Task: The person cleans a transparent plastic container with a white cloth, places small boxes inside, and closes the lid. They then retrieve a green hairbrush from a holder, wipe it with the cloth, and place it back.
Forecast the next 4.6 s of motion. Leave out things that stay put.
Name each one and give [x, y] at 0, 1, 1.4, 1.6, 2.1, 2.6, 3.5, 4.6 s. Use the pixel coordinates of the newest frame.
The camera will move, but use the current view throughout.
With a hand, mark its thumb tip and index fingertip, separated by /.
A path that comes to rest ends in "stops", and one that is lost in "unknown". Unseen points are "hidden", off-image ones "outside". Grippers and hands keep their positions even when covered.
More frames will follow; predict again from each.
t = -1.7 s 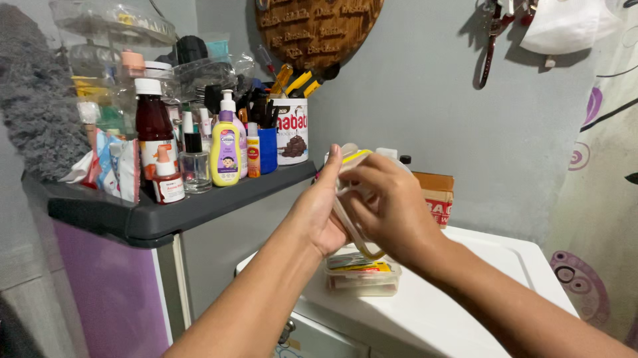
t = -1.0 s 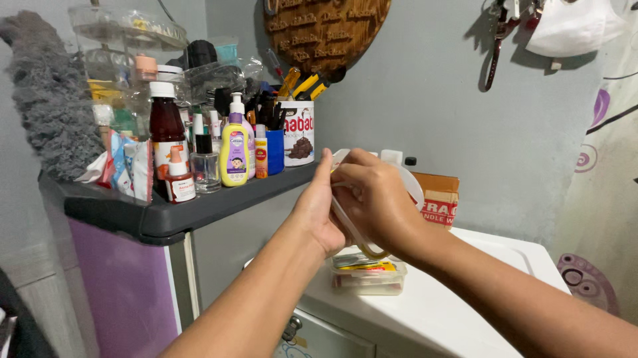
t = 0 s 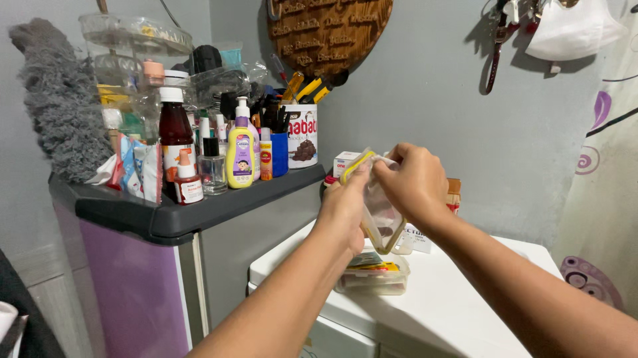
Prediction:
clear lid with yellow seal: [377, 202] [370, 189] [360, 185] [357, 184] [350, 171] [352, 184] [296, 217] [346, 250]
small white cloth: [379, 164] [387, 174] [378, 188] [381, 198] [369, 225] [405, 223] [413, 279] hidden
stack of Ambeven medicine packets: [372, 266] [372, 266] [372, 266] [372, 266] [372, 266] [372, 266] [372, 266] [403, 270]
left hand: [362, 163]/[376, 164] [363, 183]/[372, 159] [357, 182]/[363, 159] [350, 179]/[358, 152] [337, 176]/[338, 138] [338, 179]/[340, 152] [288, 199]/[288, 189] [356, 247]/[356, 229]
right hand: [380, 164]/[390, 166] [381, 172]/[391, 178] [371, 188]/[384, 191] [376, 195]/[385, 198] [361, 214]/[358, 220] [403, 205]/[389, 202] [409, 287]/[400, 275] [420, 281]/[404, 267]

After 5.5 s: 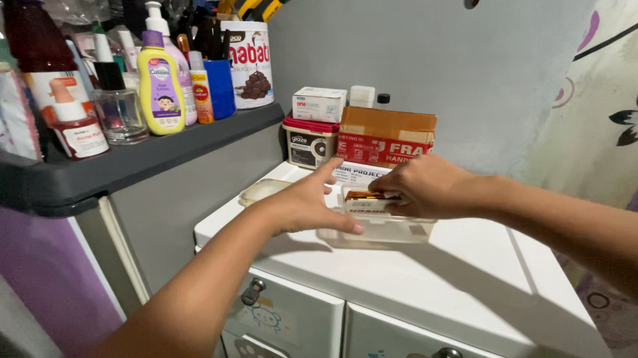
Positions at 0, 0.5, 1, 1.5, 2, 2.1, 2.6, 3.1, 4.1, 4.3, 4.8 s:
transparent plastic container: [387, 221] [396, 199] [357, 182] [354, 212] [268, 333] outside outside outside outside outside hidden
small white cloth: hidden hidden [464, 190] [407, 162] [416, 187] [418, 193] [431, 228] [422, 249] [303, 308] [242, 318] [248, 266]
stack of Ambeven medicine packets: [373, 202] [395, 170] [436, 190] [442, 310] stops
small brown square packet: hidden [413, 211] [382, 199] [377, 234] [316, 306] [304, 342] hidden hidden [524, 309] stops
left hand: [361, 231]/[338, 158] [376, 227]/[353, 128] [343, 222]/[295, 122] [334, 253]/[290, 132] [259, 357]/[192, 152] outside/[146, 180] outside/[32, 303] outside outside/[181, 249] outside/[189, 231] unknown
right hand: [393, 213]/[372, 189] [404, 177]/[390, 147] [427, 177]/[418, 193] [400, 175]/[397, 162] [346, 313]/[322, 291] [331, 342]/[307, 309] [398, 250]/[410, 242] [415, 274]/[423, 239] [297, 319]/[293, 295] [258, 328]/[238, 299] outside/[285, 263]

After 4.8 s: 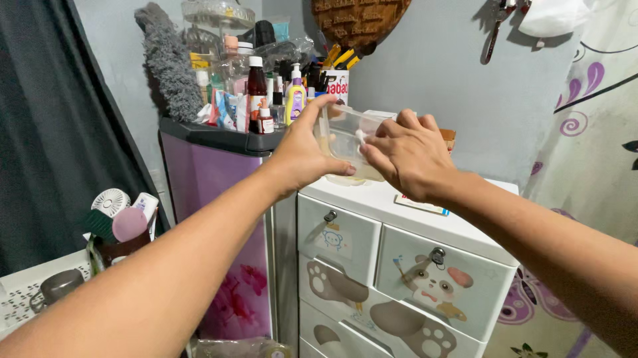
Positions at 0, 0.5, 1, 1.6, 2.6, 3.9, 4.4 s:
transparent plastic container: [354, 144] [357, 135] [377, 120] [384, 127] [383, 121] [391, 127] [360, 133]
small white cloth: [363, 139] hidden hidden hidden hidden [381, 158] [377, 162]
left hand: [352, 172]/[337, 99] [359, 173]/[353, 100] [371, 159]/[364, 77] [378, 158]/[370, 83] [373, 155]/[370, 74] [374, 151]/[396, 75] [354, 122]/[324, 78]
right hand: [366, 150]/[367, 148] [352, 146]/[348, 163] [386, 158]/[401, 155] [392, 153]/[397, 157] [406, 181]/[392, 154] [389, 185]/[371, 153] [385, 177]/[382, 160]

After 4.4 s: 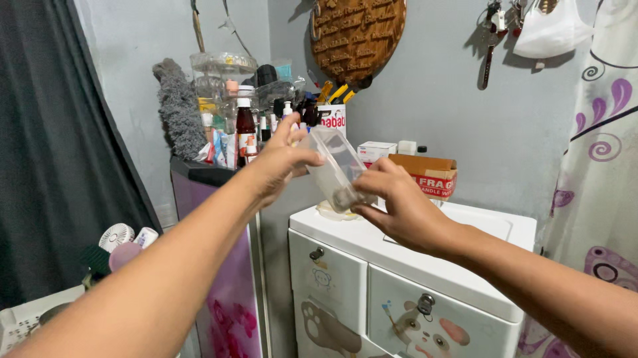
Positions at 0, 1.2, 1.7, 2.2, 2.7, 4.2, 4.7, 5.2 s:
transparent plastic container: [336, 167] [327, 155] [319, 182] [323, 182] [326, 192] [306, 152] [306, 179] [278, 173]
small white cloth: [345, 198] [329, 182] [334, 188] [325, 208] [322, 212] [300, 193] [304, 212] [290, 183]
left hand: [324, 157]/[303, 115] [327, 159]/[336, 159] [316, 174]/[332, 180] [315, 162]/[333, 180] [318, 173]/[330, 188] [290, 157]/[310, 151] [298, 167]/[314, 185] [253, 151]/[295, 179]
right hand: [355, 213]/[350, 195] [342, 229]/[326, 197] [355, 209]/[328, 192] [352, 227]/[322, 211] [340, 255]/[314, 234] [316, 224]/[301, 192] [322, 225]/[306, 205] [290, 204]/[289, 183]

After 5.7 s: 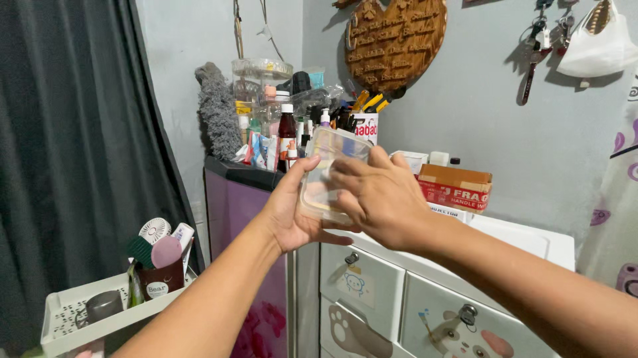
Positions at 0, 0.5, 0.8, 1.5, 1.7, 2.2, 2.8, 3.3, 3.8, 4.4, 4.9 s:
transparent plastic container: [334, 178] [332, 179] [333, 205] [342, 173] [340, 163] [343, 175] [360, 170] [330, 157] [353, 169] [350, 197] [345, 135]
small white cloth: hidden hidden hidden [351, 213] [342, 187] [331, 212] [349, 204] [377, 182] [338, 208] [347, 218] [355, 178]
left hand: [313, 156]/[353, 180] [308, 162]/[356, 189] [321, 168]/[367, 198] [325, 160]/[350, 176] [328, 154]/[345, 167] [339, 179]/[344, 182] [363, 167]/[362, 185] [337, 137]/[332, 162] [358, 148]/[352, 176] [361, 174]/[342, 207] [365, 147]/[365, 144]
right hand: [342, 198]/[333, 184] [341, 185]/[352, 175] [328, 198]/[337, 190] [356, 224]/[352, 214] [345, 194]/[337, 184] [361, 233]/[336, 218] [368, 205]/[350, 198] [393, 198]/[376, 188] [365, 236]/[333, 206] [383, 229]/[355, 215] [358, 185]/[356, 177]

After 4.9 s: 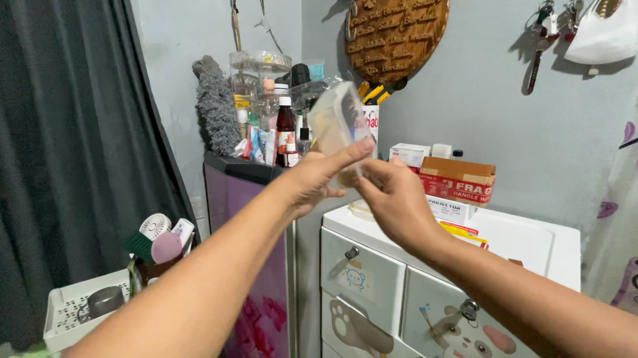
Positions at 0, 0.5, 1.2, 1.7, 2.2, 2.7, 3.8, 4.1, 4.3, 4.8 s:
transparent plastic container: [340, 132] [338, 157] [326, 167] [339, 170] [342, 218] [404, 242] [384, 226] [380, 212] [382, 223] [378, 224]
small white cloth: [351, 176] [341, 197] [365, 165] [331, 211] [363, 232] [431, 194] [374, 193] [385, 181] [371, 188] [360, 193]
left hand: [360, 144]/[362, 141] [343, 145]/[350, 146] [328, 146]/[339, 157] [342, 159]/[347, 162] [334, 176]/[352, 210] [404, 200]/[391, 219] [364, 190]/[371, 197] [358, 186]/[362, 200] [360, 187]/[365, 203] [357, 193]/[365, 204]
right hand: [354, 184]/[352, 175] [360, 218]/[339, 197] [370, 169]/[371, 164] [341, 223]/[324, 204] [370, 238]/[353, 224] [446, 182]/[440, 179] [387, 205]/[377, 188] [400, 195]/[390, 183] [390, 199]/[380, 188] [375, 216]/[367, 198]

